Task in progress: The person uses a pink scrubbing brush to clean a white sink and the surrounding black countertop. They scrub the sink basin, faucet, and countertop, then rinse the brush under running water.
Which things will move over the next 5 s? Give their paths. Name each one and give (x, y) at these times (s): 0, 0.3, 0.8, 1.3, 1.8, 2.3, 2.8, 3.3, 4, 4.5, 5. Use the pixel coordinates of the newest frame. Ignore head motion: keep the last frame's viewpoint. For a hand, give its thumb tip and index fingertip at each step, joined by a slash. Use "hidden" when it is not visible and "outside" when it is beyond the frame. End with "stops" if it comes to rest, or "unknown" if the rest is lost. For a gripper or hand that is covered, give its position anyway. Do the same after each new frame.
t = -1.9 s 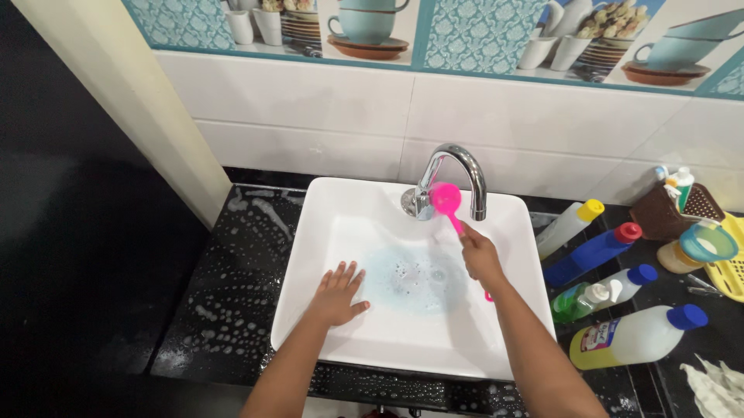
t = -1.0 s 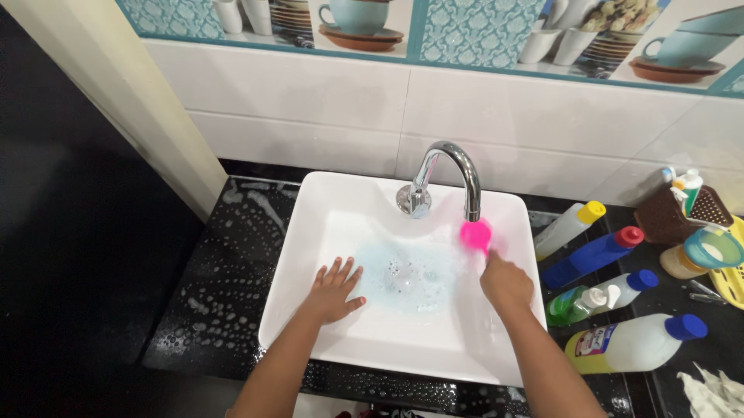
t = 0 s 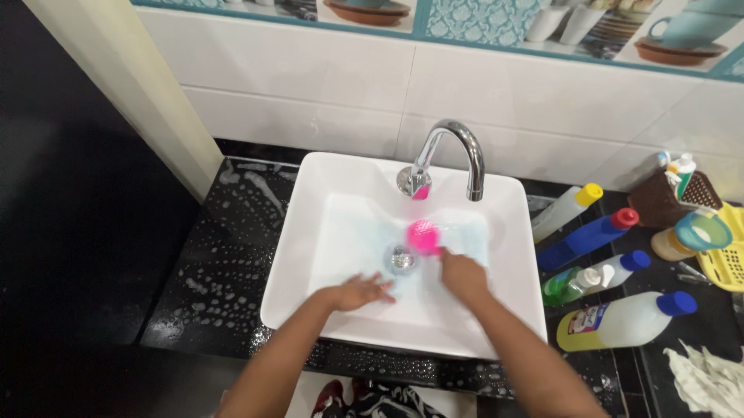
pink scrubbing brush: (431, 245) (353, 272) (305, 230) (330, 242) (330, 168) (358, 214) (410, 266) (457, 248) (441, 165) (429, 137) (442, 160)
curved chrome faucet spout: (459, 129) (459, 129) (459, 129) (459, 129) (459, 129) (459, 129) (459, 129) (459, 129) (429, 120) (428, 116) (415, 115)
left hand: (386, 293)/(394, 302) (331, 262)/(336, 258) (237, 244)/(272, 233) (246, 204)/(279, 200) (299, 209)/(288, 187) (310, 234)/(298, 206) (356, 283)/(343, 260) (432, 197)/(432, 187) (372, 147)/(403, 145) (361, 127)/(381, 141) (364, 118)/(382, 149)
right hand: (445, 259)/(443, 251) (373, 280)/(367, 273) (331, 248)/(319, 232) (364, 257)/(338, 235) (348, 190)/(340, 166) (367, 229)/(368, 222) (427, 281)/(422, 269) (472, 274)/(465, 263) (480, 195)/(457, 161) (451, 178)/(435, 140) (448, 178)/(444, 163)

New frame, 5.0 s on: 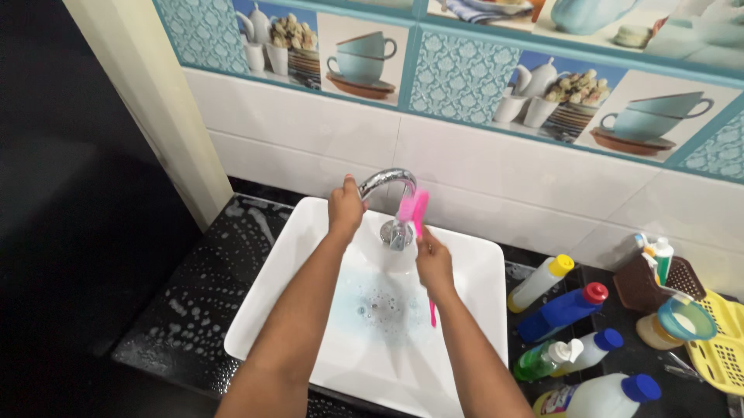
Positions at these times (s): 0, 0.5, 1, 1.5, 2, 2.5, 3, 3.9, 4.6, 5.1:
pink scrubbing brush: (417, 218) (421, 226) (414, 248) (409, 259) (412, 263) (413, 241) (408, 240) (392, 280) (445, 305) (445, 318)
left hand: (349, 173)/(363, 201) (342, 185)/(357, 204) (380, 219)/(400, 221) (380, 226)/(397, 232) (382, 223)/(406, 230) (378, 226)/(393, 228) (365, 217)/(401, 226) (360, 245)/(377, 252) (329, 275)/(331, 271) (363, 349)/(382, 320)
right hand: (420, 235)/(420, 221) (427, 248)/(427, 234) (431, 278)/(416, 248) (434, 287)/(413, 258) (434, 286)/(419, 258) (428, 249)/(420, 246) (420, 243)/(420, 256) (393, 282)/(385, 287) (464, 330)/(461, 310) (480, 347)/(469, 322)

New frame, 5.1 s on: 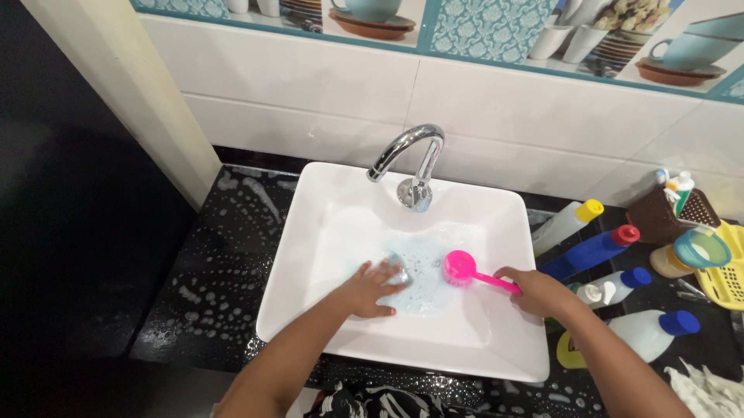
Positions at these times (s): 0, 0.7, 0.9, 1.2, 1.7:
pink scrubbing brush: (473, 274) (427, 266) (358, 269) (348, 218) (302, 221)
left hand: (394, 313)/(408, 281) (379, 290)/(381, 273) (365, 291)/(370, 294) (305, 237)/(304, 219) (239, 204)/(277, 192)
right hand: (512, 299)/(497, 275) (456, 288)/(443, 267) (391, 282)/(378, 268) (364, 239)/(361, 222) (338, 252)/(317, 225)

